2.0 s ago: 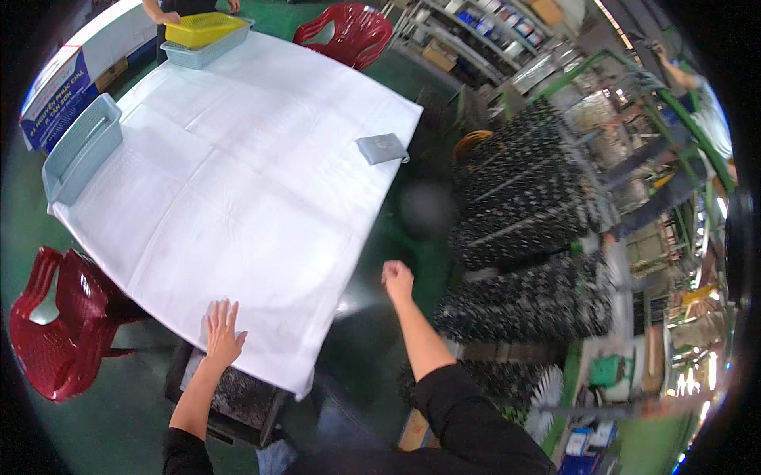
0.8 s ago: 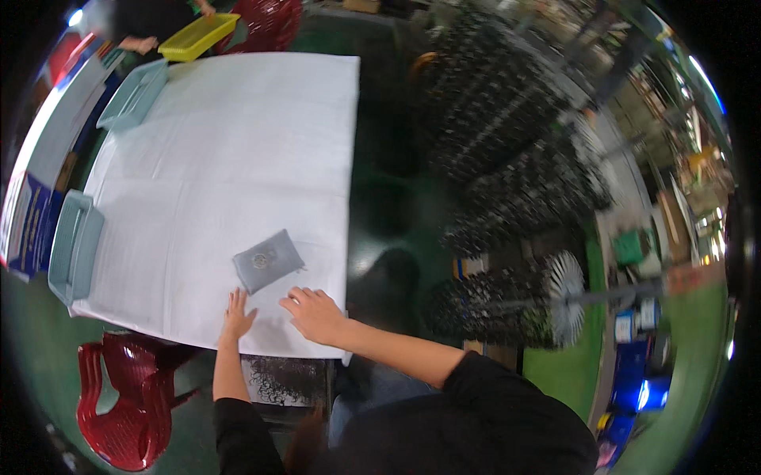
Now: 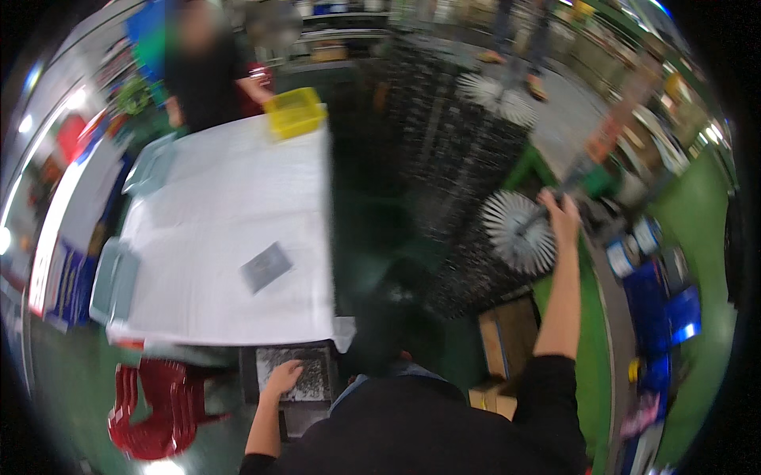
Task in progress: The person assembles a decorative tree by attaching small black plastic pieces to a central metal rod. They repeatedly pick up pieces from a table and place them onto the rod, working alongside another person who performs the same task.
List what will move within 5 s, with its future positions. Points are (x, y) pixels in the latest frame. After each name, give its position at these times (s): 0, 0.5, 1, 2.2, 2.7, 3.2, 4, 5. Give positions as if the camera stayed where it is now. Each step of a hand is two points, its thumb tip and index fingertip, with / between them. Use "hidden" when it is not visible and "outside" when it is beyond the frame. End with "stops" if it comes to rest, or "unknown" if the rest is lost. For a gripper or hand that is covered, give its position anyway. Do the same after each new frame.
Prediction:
metal rack with rod and spoked discs: (497, 249) (494, 258) (496, 272) hidden hidden (163, 169) (163, 196) (160, 204)
string of black buckles: hidden hidden hidden hidden hidden hidden (182, 75) (195, 121)
left hand: (301, 369)/(298, 363) (333, 372)/(328, 366) (351, 375)/(346, 372) (265, 262)/(266, 265) (217, 311)/(217, 311) (143, 184)/(127, 175) (162, 99)/(154, 88) (151, 106)/(145, 91)
right hand: (546, 193)/(548, 194) (550, 176)/(546, 185) (550, 194)/(547, 198) unknown

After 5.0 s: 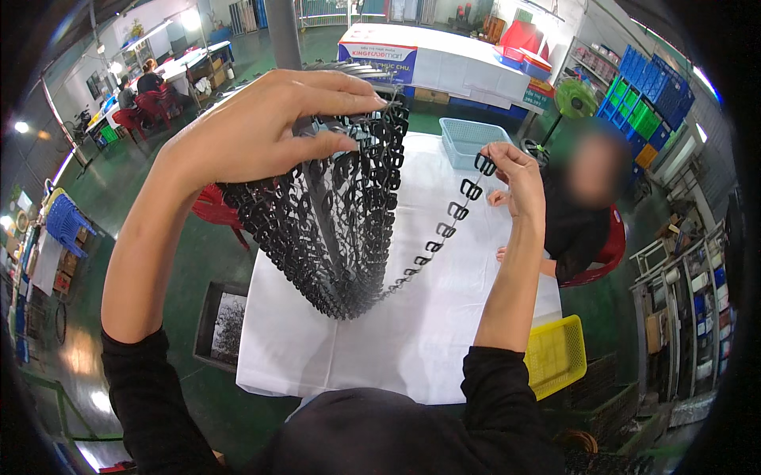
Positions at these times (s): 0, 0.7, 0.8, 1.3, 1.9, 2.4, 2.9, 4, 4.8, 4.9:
metal rack with rod and spoked discs: (321, 202) (335, 220) (333, 224) (341, 219) (349, 211) (339, 218) (340, 216) (365, 220) (345, 223) (341, 220)
string of black buckles: (442, 232) (471, 263) (471, 263) hidden hidden hidden hidden hidden hidden hidden
string of black buckles: hidden hidden hidden (414, 211) (462, 256) (471, 267) (471, 267) hidden hidden hidden
string of black buckles: hidden hidden hidden hidden hidden (389, 171) (447, 242) hidden hidden hidden
left hand: (336, 144)/(379, 102) (369, 157)/(405, 105) (372, 155)/(403, 109) (378, 135)/(411, 104) (359, 148)/(419, 101) (352, 130)/(404, 102) (340, 138)/(398, 107) (335, 115)/(396, 101) (350, 149)/(402, 99) (361, 142)/(404, 98)
right hand: (489, 149)/(482, 156) (388, 149)/(397, 135) (389, 144)/(397, 131) (426, 150)/(420, 143) (479, 178)/(486, 168) (382, 132)/(392, 117) (481, 148)/(475, 150) (403, 141)/(392, 135) (464, 164)/(475, 155) (431, 158)/(444, 145)

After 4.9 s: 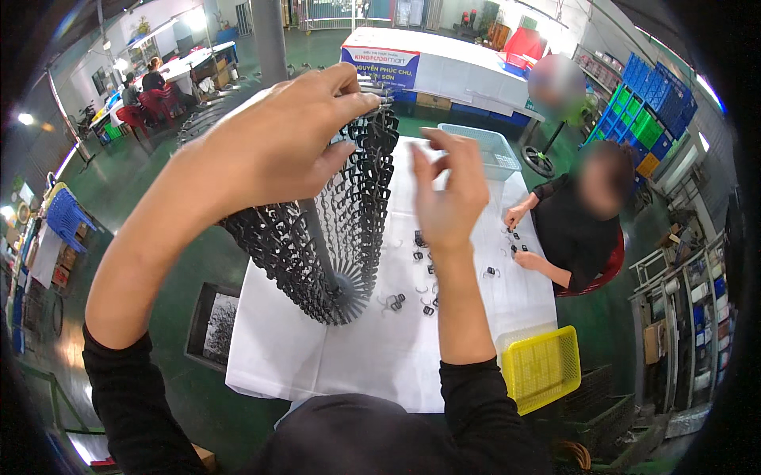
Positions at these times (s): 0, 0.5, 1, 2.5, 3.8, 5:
metal rack with rod and spoked discs: (312, 216) (308, 209) (299, 209) stops
string of black buckles: hidden (379, 183) (431, 227) hidden hidden hidden
left hand: (333, 138)/(377, 93) (320, 128)/(372, 101) (312, 122)/(360, 94) (316, 134)/(365, 98) (322, 139)/(362, 98) (320, 136)/(373, 93)
right hand: (413, 155)/(427, 142) (378, 133)/(368, 128) (466, 147)/(459, 145) (455, 153)/(456, 152) (454, 154)/(464, 148) (450, 146)/(459, 141)

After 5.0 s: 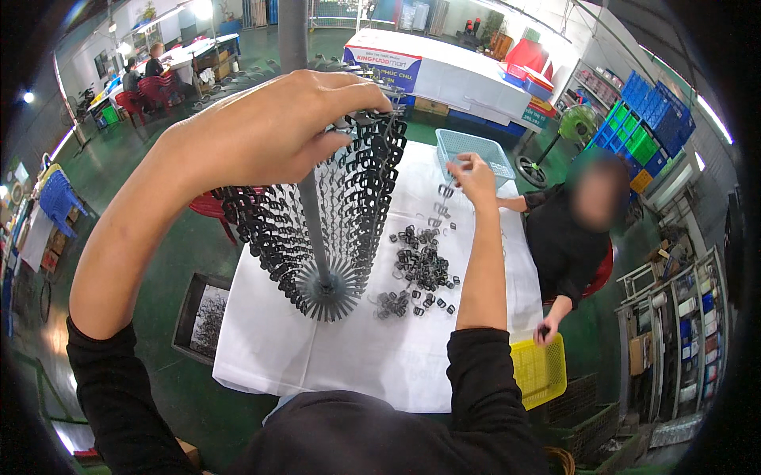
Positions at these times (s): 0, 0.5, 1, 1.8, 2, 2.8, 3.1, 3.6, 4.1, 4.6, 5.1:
string of black buckles: hidden (379, 177) (394, 199) (439, 213) hidden hidden hidden hidden hidden hidden hidden
string of black buckles: hidden hidden hidden hidden hidden hidden hidden (382, 195) (418, 204) hidden hidden
string of black buckles: hidden hidden hidden hidden hidden hidden hidden hidden hidden (381, 193) (396, 227)
left hand: (335, 137)/(392, 100) (361, 123)/(391, 105) (351, 124)/(400, 108) (341, 136)/(393, 113) (350, 156)/(402, 110) (327, 124)/(386, 106) (331, 139)/(384, 103) (342, 123)/(385, 109) (340, 143)/(401, 113) (348, 138)/(387, 112) (344, 127)/(397, 110)
right hand: (451, 155)/(460, 151) (380, 141)/(388, 135) (402, 149)/(395, 147) (452, 162)/(455, 165) (450, 154)/(462, 150) (443, 149)/(440, 150) (438, 140)/(452, 132) (388, 149)/(386, 142) (440, 137)/(444, 134) (381, 147)/(396, 136) (422, 163)/(413, 166)

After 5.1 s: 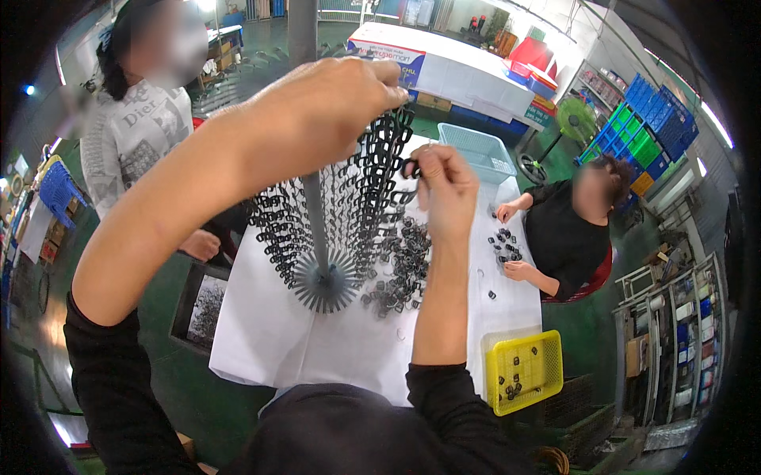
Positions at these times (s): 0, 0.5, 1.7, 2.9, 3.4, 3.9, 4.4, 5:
string of black buckles: hidden hidden hidden hidden (373, 185) (400, 212) hidden hidden
left hand: (349, 109)/(401, 93) (347, 132)/(392, 93) (335, 137)/(386, 95) (338, 128)/(389, 92) (351, 119)/(384, 95) (345, 111)/(379, 88) (337, 129)/(370, 74) (332, 103)/(370, 82)
right hand: (425, 148)/(415, 152) (436, 131)/(443, 129) (428, 133)/(441, 123) (439, 127)/(448, 124) (382, 120)/(388, 115) (444, 127)/(436, 126) (424, 124)/(439, 118) (408, 123)/(398, 126)

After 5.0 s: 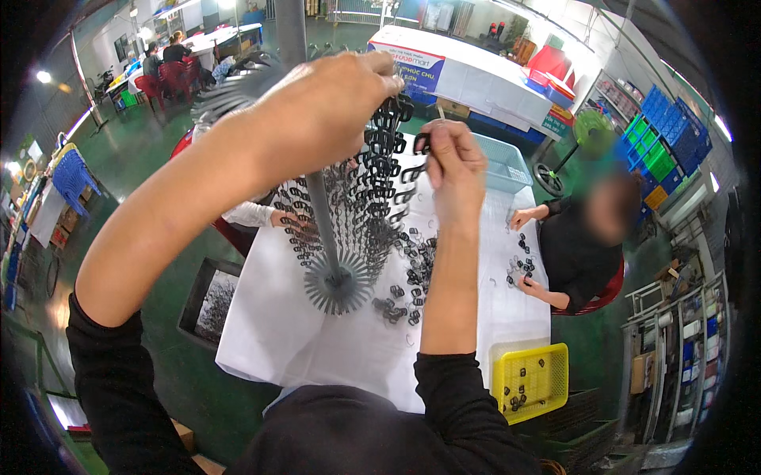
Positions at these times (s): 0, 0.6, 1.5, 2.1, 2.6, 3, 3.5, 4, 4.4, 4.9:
metal rack with rod and spoked discs: (320, 202) (321, 201) (332, 197) (338, 203) (330, 198) stops
string of black buckles: hidden hidden hidden (402, 180) (444, 200) hidden hidden hidden hidden hidden
string of black buckles: hidden hidden hidden hidden hidden hidden (407, 189) (437, 198) hidden hidden
string of black buckles: hidden hidden hidden hidden hidden hidden hidden hidden (397, 185) (443, 196)
left hand: (355, 100)/(395, 81) (364, 129)/(404, 80) (362, 126)/(411, 94) (384, 123)/(417, 93) (366, 118)/(409, 90) (379, 136)/(411, 85) (372, 127)/(419, 97) (359, 126)/(408, 93) (374, 128)/(416, 86) (367, 124)/(408, 88)
right hand: (432, 125)/(421, 127) (441, 126)/(460, 120) (457, 135)/(452, 138) (412, 122)/(424, 114) (469, 127)/(465, 131) (425, 132)/(445, 117) (419, 138)/(409, 137) (455, 139)/(462, 139) (398, 120)/(413, 114) (461, 127)/(456, 129)

